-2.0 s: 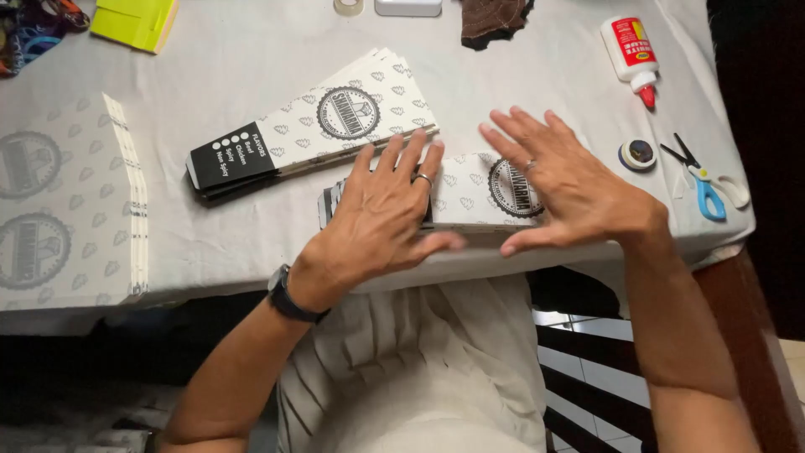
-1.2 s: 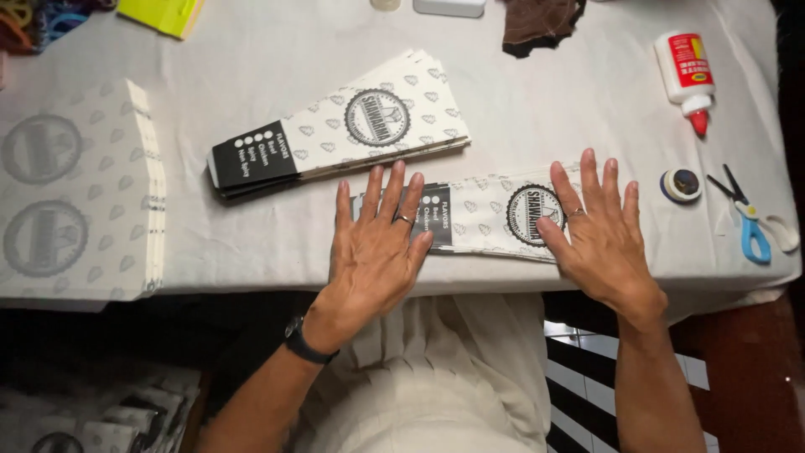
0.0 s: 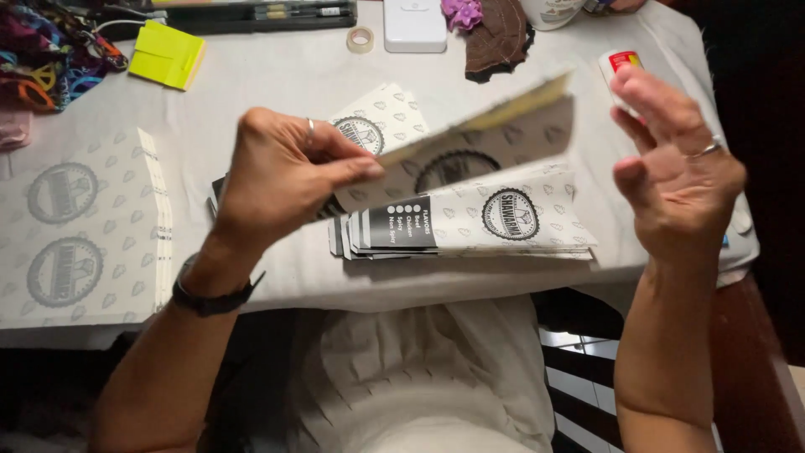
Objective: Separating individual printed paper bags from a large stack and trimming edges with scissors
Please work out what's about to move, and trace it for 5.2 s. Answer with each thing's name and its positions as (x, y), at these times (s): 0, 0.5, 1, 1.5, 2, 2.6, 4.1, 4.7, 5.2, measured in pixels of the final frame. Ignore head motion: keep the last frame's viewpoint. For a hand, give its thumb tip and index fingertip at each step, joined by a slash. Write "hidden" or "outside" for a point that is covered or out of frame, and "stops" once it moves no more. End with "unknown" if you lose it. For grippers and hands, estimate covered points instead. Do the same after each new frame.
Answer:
bunch of folded printed paper bags: (428, 166) (470, 242) (475, 288) (501, 431) (478, 332) (492, 305) (494, 433) (488, 346) (484, 313)
printed paper bag: hidden hidden (472, 252) (478, 201) (476, 207) (473, 202) hidden hidden hidden
left hand: (385, 165)/(373, 161) (452, 255)/(433, 253) (459, 242)/(444, 239) (467, 152)/(441, 172) (488, 258)/(466, 247) (473, 310)/(467, 304) (478, 132)/(443, 151) (496, 232)/(456, 233) (477, 313)/(476, 313)
right hand: (623, 167)/(632, 90) (529, 240)/(539, 205) (543, 296)/(538, 284) outside/(597, 435) (570, 330)/(555, 320) (522, 305)/(522, 298) outside/(522, 441) (536, 334)/(528, 347) (509, 315)/(518, 302)

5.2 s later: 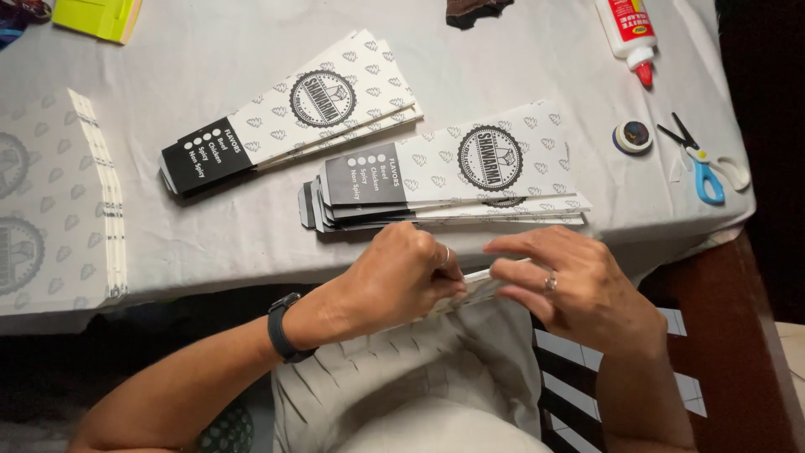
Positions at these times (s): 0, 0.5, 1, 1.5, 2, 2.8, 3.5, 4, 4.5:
bunch of folded printed paper bags: (468, 287) (462, 302) (483, 325) (483, 388) (482, 282) (474, 286) (473, 374) (481, 289) (477, 284)
printed paper bag: hidden hidden (471, 242) (473, 129) (454, 165) (454, 165) hidden hidden hidden
left hand: (462, 287)/(460, 286) (480, 310)/(450, 303) (458, 208)/(456, 226) (448, 119)/(432, 140) (472, 299)/(446, 292) (470, 296)/(459, 281) (448, 124)/(426, 136) (467, 298)/(449, 292) (466, 290)/(458, 287)
right hand: (494, 288)/(504, 275) (497, 282)/(512, 280) (512, 341)/(522, 323) (547, 399)/(534, 403) (496, 281)/(513, 289) (490, 287)/(500, 288) (526, 375)/(514, 384) (498, 286)/(505, 294) (497, 286)/(492, 280)

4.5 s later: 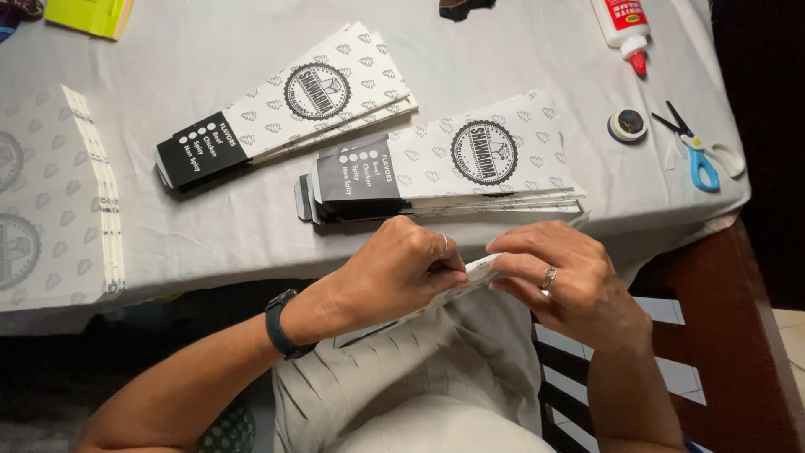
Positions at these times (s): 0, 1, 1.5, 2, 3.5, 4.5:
bunch of folded printed paper bags: (473, 273) (466, 378) (467, 277) (462, 290) (496, 330) (498, 315)
printed paper bag: hidden (446, 120) (435, 150) (435, 150) hidden hidden
left hand: (463, 280)/(454, 278) (424, 101)/(424, 86) (475, 306)/(449, 275) (457, 283)/(442, 277) (425, 146)/(409, 168) (448, 214)/(449, 215)
right hand: (492, 274)/(487, 268) (527, 353)/(515, 369) (491, 276)/(494, 275) (491, 276)/(481, 271) (537, 318)/(547, 319) (539, 346)/(558, 349)

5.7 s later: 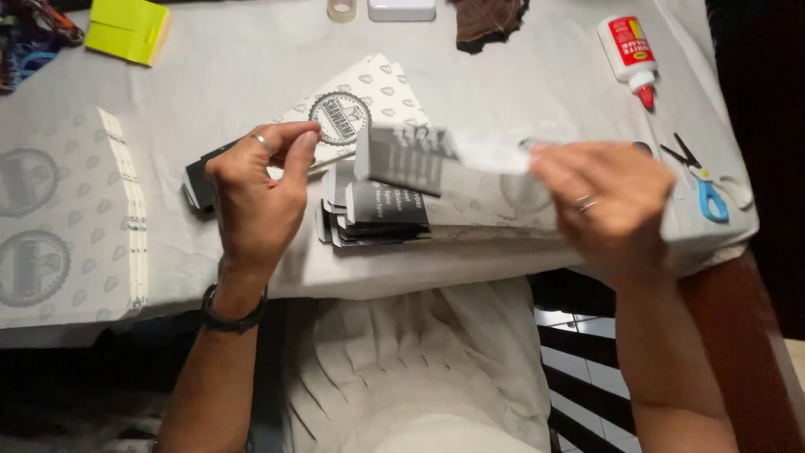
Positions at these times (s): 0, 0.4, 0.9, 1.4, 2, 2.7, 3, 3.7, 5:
bunch of folded printed paper bags: (491, 170) (462, 199) (462, 199) (462, 199) (462, 199) (462, 199) hidden hidden hidden
bunch of folded printed paper bags: hidden (311, 135) (311, 135) (311, 135) (315, 132) (428, 104) (499, 256) (513, 406) (486, 308)
printed paper bag: hidden hidden hidden hidden hidden hidden hidden (474, 173) (473, 207)
left hand: (311, 134)/(317, 127) (429, 254)/(420, 140) (404, 236)/(426, 163) (454, 236)/(446, 176) (325, 172)/(316, 142) (383, 88)/(373, 88) (495, 206)/(481, 207) (468, 110)/(460, 112) (485, 295)/(479, 290)
right hand: (541, 164)/(534, 164) (502, 259)/(484, 133) (516, 252)/(472, 157) (466, 222)/(463, 162) (527, 221)/(536, 155) (636, 213)/(681, 140) (544, 256)/(580, 198) (575, 429)/outside (525, 302)/(507, 287)

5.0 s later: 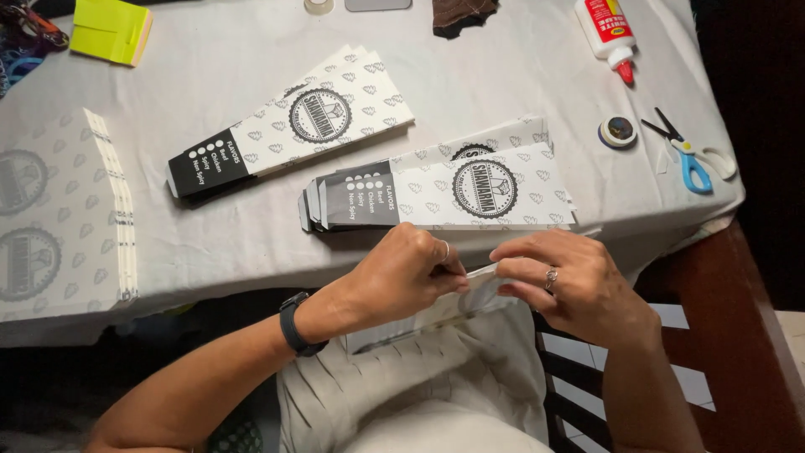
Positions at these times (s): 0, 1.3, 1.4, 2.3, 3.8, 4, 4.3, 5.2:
bunch of folded printed paper bags: (465, 292) (469, 339) (465, 333) (468, 288) (489, 411) (475, 383) (469, 342) (473, 289)
printed paper bag: hidden hidden hidden hidden (502, 169) (488, 150) (462, 176) (457, 179)
left hand: (468, 282)/(462, 277) (457, 246)/(431, 194) (452, 244)/(438, 172) (460, 293)/(457, 286) (459, 143)/(480, 114) (460, 115)/(466, 99) (436, 182)/(443, 186) (464, 293)/(460, 293)
right hand: (502, 284)/(484, 270) (513, 335)/(524, 347) (518, 325)/(523, 345) (497, 293)/(488, 286) (521, 438)/(531, 430) (520, 382)/(529, 403) (498, 345)/(524, 357) (493, 291)/(482, 293)

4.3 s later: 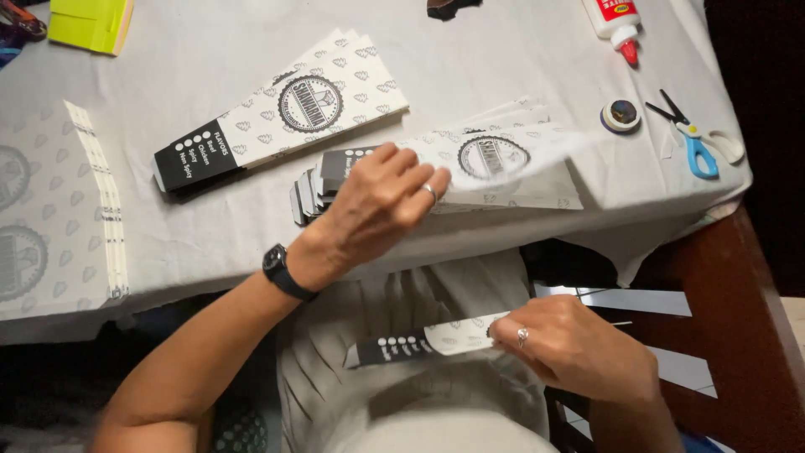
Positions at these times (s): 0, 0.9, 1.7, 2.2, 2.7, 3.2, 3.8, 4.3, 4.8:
bunch of folded printed paper bags: (468, 335) (473, 281) (471, 286) (491, 388) (474, 358) (484, 285) (475, 289) (473, 308) (478, 372)
printed paper bag: hidden hidden hidden (476, 239) (467, 148) (451, 155) (451, 155) (451, 155) hidden
left hand: (432, 171)/(440, 174) (462, 284)/(458, 285) (467, 294)/(456, 288) (495, 210)/(461, 194) (452, 166)/(440, 162) (466, 296)/(451, 301) (462, 286)/(461, 284) (476, 284)/(477, 275) (460, 107)/(438, 125)
right hand: (497, 337)/(524, 348) (492, 283)/(481, 284) (479, 286)/(477, 284) (532, 417)/(514, 391) (528, 367)/(505, 361) (504, 282)/(502, 290) (501, 279)/(481, 270) (500, 323)/(517, 315) (548, 374)/(528, 380)

